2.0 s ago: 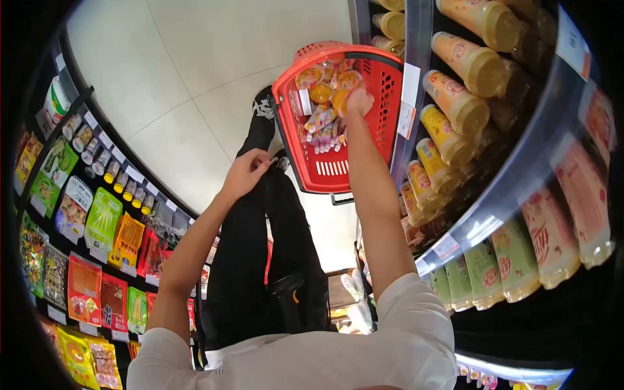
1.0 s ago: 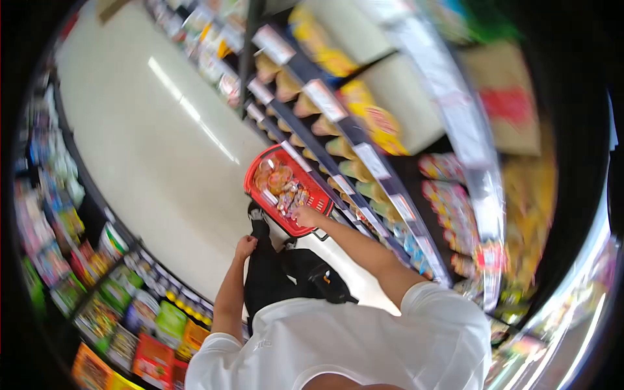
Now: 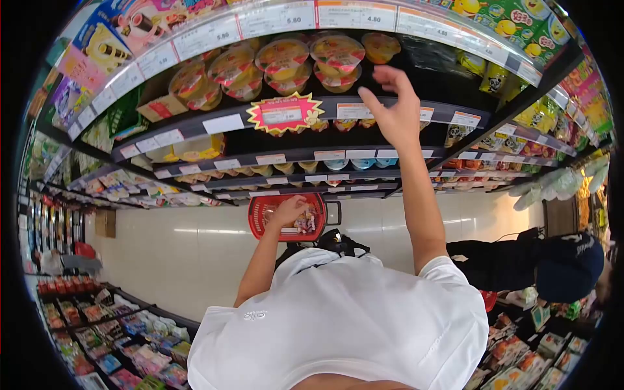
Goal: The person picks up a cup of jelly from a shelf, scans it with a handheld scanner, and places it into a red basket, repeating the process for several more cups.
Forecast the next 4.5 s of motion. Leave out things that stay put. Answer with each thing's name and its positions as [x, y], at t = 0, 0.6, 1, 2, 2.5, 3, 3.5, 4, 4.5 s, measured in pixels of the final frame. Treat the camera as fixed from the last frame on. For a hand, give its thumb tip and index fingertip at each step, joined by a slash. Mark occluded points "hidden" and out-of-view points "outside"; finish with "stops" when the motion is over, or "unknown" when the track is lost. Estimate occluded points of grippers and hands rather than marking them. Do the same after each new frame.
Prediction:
fruit jelly cup: [337, 54] [334, 55] [333, 88] [224, 195] [234, 198] [245, 200] [255, 202] [247, 204] hidden
left hand: [305, 204]/[302, 200] [278, 236]/[275, 229] [275, 214]/[276, 207] [239, 211]/[224, 176] [251, 210]/[237, 181] [255, 214]/[251, 192] [249, 210]/[244, 188] [246, 205]/[245, 184] [252, 220]/[238, 187]
right hand: [363, 91]/[377, 72] [330, 74]/[347, 46] [319, 113]/[341, 88] [217, 210]/[226, 166] [206, 206]/[208, 172] [207, 229]/[208, 186] [208, 253]/[197, 211] [199, 277]/[185, 236] [204, 211]/[206, 171]

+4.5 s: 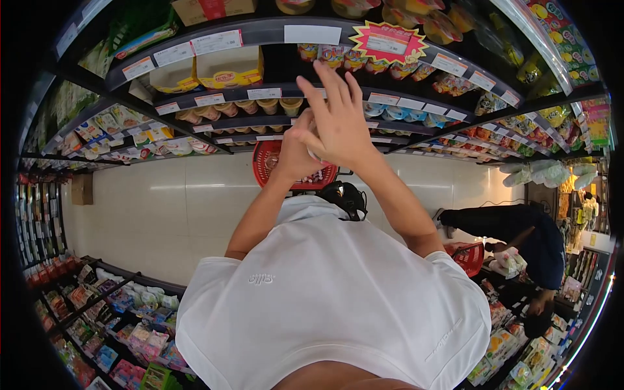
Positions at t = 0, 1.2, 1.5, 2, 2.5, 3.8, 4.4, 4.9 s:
fruit jelly cup: hidden hidden [349, 136] [302, 124] [275, 113] [262, 120] [280, 117] [294, 125]
black handheld barcode scanner: [334, 192] hidden hidden hidden hidden [333, 184] [356, 138] [334, 154]
left hand: [339, 153]/[328, 110] [323, 140]/[320, 114] [303, 152]/[309, 131] [289, 120]/[306, 112] [242, 112]/[297, 104] [281, 133]/[254, 107] [291, 121]/[269, 96] [302, 129]/[283, 102]
right hand: [288, 134]/[303, 80] [276, 177]/[286, 111] [273, 186]/[281, 118] [288, 212]/[282, 179] [317, 168]/[325, 178] [316, 194]/[328, 176] [339, 153]/[330, 146] [317, 176]/[318, 167]

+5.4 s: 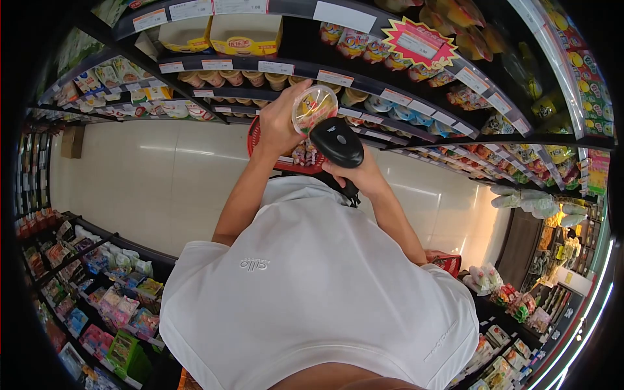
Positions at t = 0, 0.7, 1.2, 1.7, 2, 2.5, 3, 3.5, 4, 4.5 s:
fruit jelly cup: [315, 109] [272, 126] [298, 171] [296, 162] [276, 139] [281, 144] hidden hidden hidden hidden
black handheld barcode scanner: [337, 145] [324, 163] [337, 172] [350, 179] stops
left hand: [320, 114]/[309, 83] [279, 136]/[263, 114] [300, 184]/[291, 163] [303, 170]/[288, 163] [287, 171]/[281, 169] [286, 178]/[283, 168] [251, 195]/[253, 191] [298, 159]/[298, 157] [316, 163]/[316, 158] [309, 159]/[309, 154]
right hand: [324, 168]/[326, 159] [319, 173]/[332, 168] [299, 171]/[303, 154] [292, 168]/[291, 161] [276, 139]/[282, 140] [284, 143]/[291, 142] [310, 163]/[315, 159] [483, 92]/[484, 89] [472, 60]/[494, 55] [475, 59]/[491, 54]

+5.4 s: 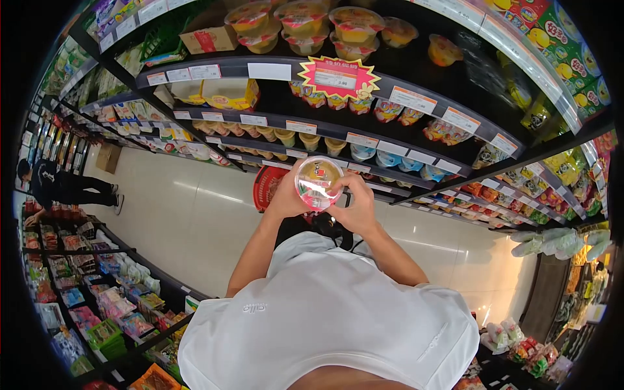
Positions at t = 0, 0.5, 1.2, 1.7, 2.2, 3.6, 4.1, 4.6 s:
fruit jelly cup: [319, 181] [290, 182] [266, 162] [222, 149] [220, 152] [224, 148] hidden hidden
black handheld barcode scanner: [325, 223] [325, 223] [304, 218] [289, 162] [252, 180] [250, 176] [273, 194] hidden
left hand: [327, 205]/[318, 161] [309, 204]/[293, 165] [284, 181]/[269, 147] [241, 159]/[223, 133] [238, 159]/[222, 136] [240, 155]/[226, 134] [250, 210]/[246, 211] [236, 238]/[228, 233]
right hand: [328, 203]/[333, 186] [322, 182]/[329, 164] [295, 224]/[303, 212] [267, 179]/[270, 172] [234, 198]/[237, 194] [232, 192]/[236, 191] [259, 205]/[274, 201] [262, 215]/[275, 205]

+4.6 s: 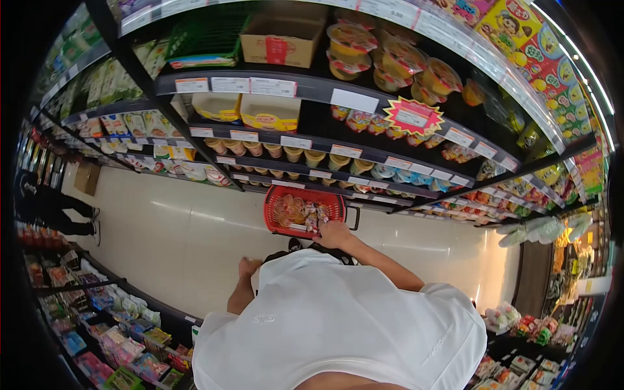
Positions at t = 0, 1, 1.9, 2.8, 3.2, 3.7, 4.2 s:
fruit jelly cup: hidden hidden hidden [341, 231] [318, 231] [321, 230] [307, 228]
left hand: [261, 263]/[249, 259] [352, 231]/[356, 211] [388, 240]/[381, 220] [345, 230]/[329, 217] [327, 233]/[307, 219] [329, 243]/[313, 226] [310, 245]/[303, 226]
right hand: [312, 240]/[321, 228] [343, 230]/[341, 200] [376, 225]/[370, 199] [347, 253]/[345, 225] [333, 245]/[334, 240] [323, 240]/[323, 226] [304, 241]/[306, 226]

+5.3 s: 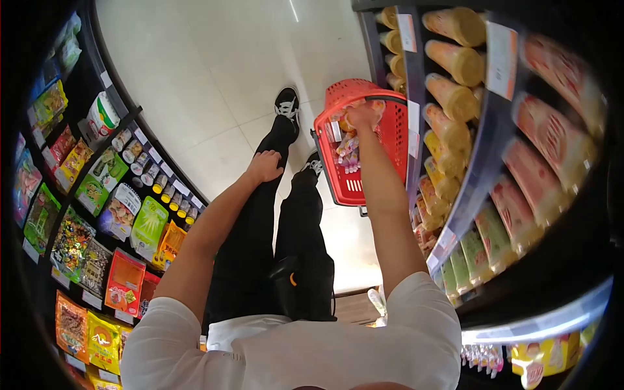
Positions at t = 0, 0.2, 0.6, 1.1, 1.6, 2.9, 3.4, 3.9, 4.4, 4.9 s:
black handheld barcode scanner: [286, 280] [286, 280] [286, 280] [286, 280] [286, 280] [286, 280] [352, 317] [418, 344] [415, 389] [409, 387]
left hand: [280, 171]/[278, 159] [281, 185]/[278, 174] [318, 235]/[318, 215] outside [381, 377]/[391, 369] outside outside outside outside outside
right hand: [343, 106]/[364, 106] [331, 137]/[344, 131] [386, 305]/[401, 281] outside outside outside/[415, 380] [345, 326]/[356, 299] [411, 382]/[422, 367] outside outside

